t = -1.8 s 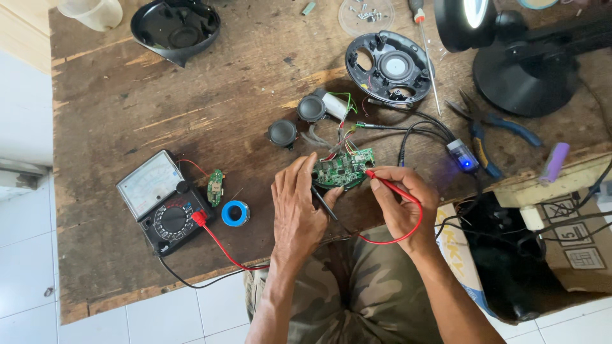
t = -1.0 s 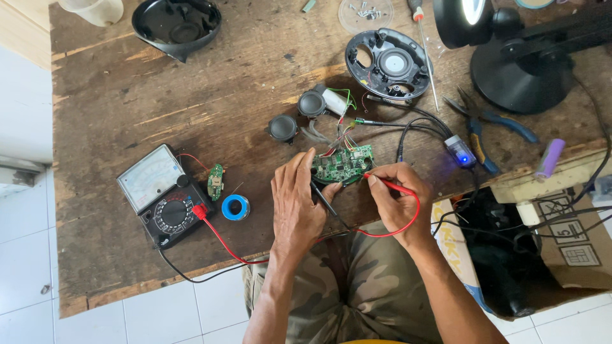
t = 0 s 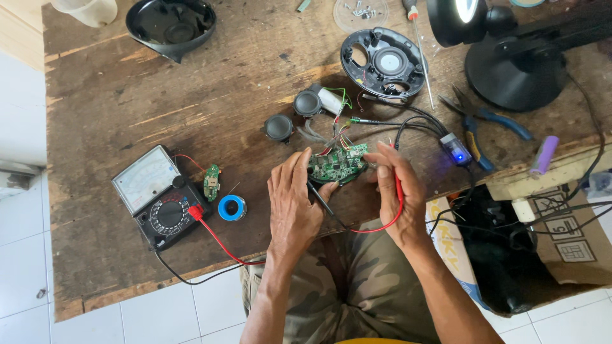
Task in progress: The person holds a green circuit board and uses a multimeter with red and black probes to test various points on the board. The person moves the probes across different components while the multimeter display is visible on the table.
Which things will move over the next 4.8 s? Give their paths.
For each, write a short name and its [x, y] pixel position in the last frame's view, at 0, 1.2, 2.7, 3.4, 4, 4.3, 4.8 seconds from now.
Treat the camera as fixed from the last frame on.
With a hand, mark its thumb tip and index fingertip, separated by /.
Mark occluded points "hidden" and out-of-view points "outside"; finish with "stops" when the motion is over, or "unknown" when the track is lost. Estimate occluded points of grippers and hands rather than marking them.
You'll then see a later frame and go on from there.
red multimeter probe: [397, 180] [374, 189] [379, 193] [369, 191] [379, 191] [390, 178] [379, 168]
right hand: [385, 168]/[378, 146] [358, 185]/[348, 172] [362, 182]/[350, 165] [356, 185]/[344, 172] [363, 179]/[350, 166] [370, 169]/[358, 162] [361, 169]/[361, 160]

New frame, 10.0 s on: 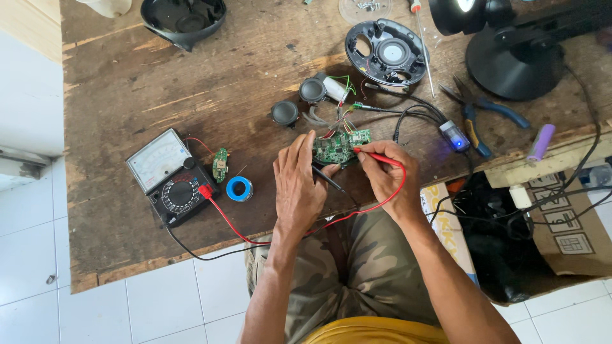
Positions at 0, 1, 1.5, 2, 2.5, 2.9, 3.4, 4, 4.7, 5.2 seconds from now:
red multimeter probe: [378, 157] [377, 156] [376, 159] [376, 159] [377, 160] [385, 153] [392, 156] [398, 157] [380, 158] [379, 157]
black multimeter probe: [327, 178] [327, 178] [327, 179] [327, 179] [327, 179] [327, 178] [327, 180] [317, 174] [316, 165] [317, 165]
left hand: [339, 168]/[313, 134] [338, 168]/[313, 133] [338, 168]/[314, 134] [339, 168]/[314, 134] [339, 168]/[314, 134] [343, 170]/[316, 135] [341, 170]/[325, 143] [324, 141]/[320, 134] [325, 134]/[320, 134] [327, 134]/[320, 133]
right hand: [362, 154]/[363, 150] [362, 154]/[363, 149] [361, 155]/[363, 151] [360, 156]/[363, 152] [361, 155]/[363, 152] [369, 150]/[370, 144] [374, 152]/[373, 144] [382, 150]/[387, 151] [365, 154]/[368, 150] [364, 153]/[367, 150]

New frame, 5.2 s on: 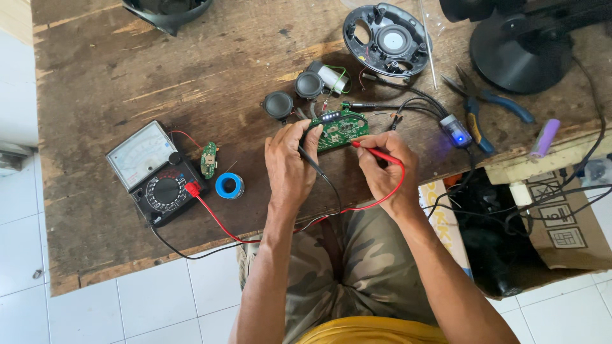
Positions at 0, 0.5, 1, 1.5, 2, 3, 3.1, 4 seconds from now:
red multimeter probe: [377, 152] [376, 152] [376, 152] [377, 152] [377, 152] [383, 147] [385, 143] [388, 140]
right hand: [361, 148]/[364, 145] [362, 148]/[363, 145] [362, 147]/[363, 144] [361, 148]/[364, 145] [361, 147]/[364, 144] [370, 142]/[371, 139] [370, 137]/[373, 134] [370, 133]/[373, 133]

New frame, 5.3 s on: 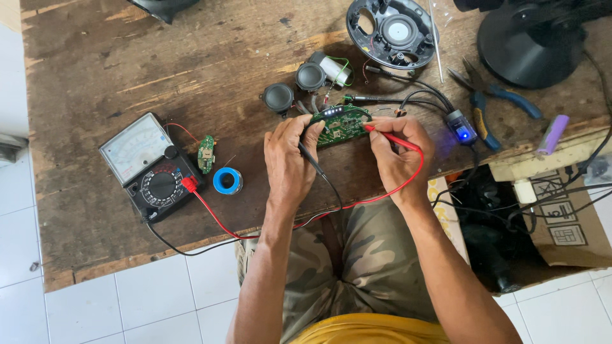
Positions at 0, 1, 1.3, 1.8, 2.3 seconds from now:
red multimeter probe: [392, 138] [379, 151] [372, 149] [370, 147] [400, 140]
black multimeter probe: [311, 159] [310, 171] stops
left hand: [322, 124]/[316, 125] [324, 134]/[321, 134] stops
right hand: [373, 129]/[378, 129] [353, 127]/[347, 114] [346, 128]/[339, 123] [351, 126]/[340, 120] [393, 119]/[378, 105]

